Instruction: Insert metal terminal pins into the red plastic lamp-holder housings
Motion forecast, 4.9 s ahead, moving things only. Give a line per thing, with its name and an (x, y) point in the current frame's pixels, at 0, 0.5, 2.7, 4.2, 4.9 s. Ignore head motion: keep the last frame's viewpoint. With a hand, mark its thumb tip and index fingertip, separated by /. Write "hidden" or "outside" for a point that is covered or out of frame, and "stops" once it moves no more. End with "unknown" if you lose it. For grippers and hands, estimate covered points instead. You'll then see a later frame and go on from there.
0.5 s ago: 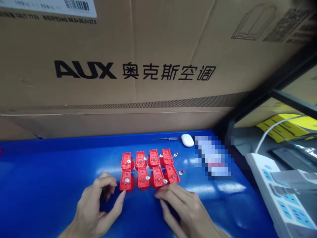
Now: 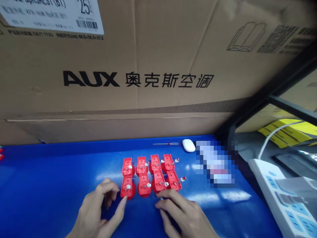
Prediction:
red plastic lamp-holder housing: (173, 181) (173, 181) (173, 181) (177, 206) (151, 232)
right hand: (168, 209)/(157, 208) (179, 201)/(172, 204) (191, 184)/(185, 171) (184, 211)/(178, 191) outside/(151, 227)

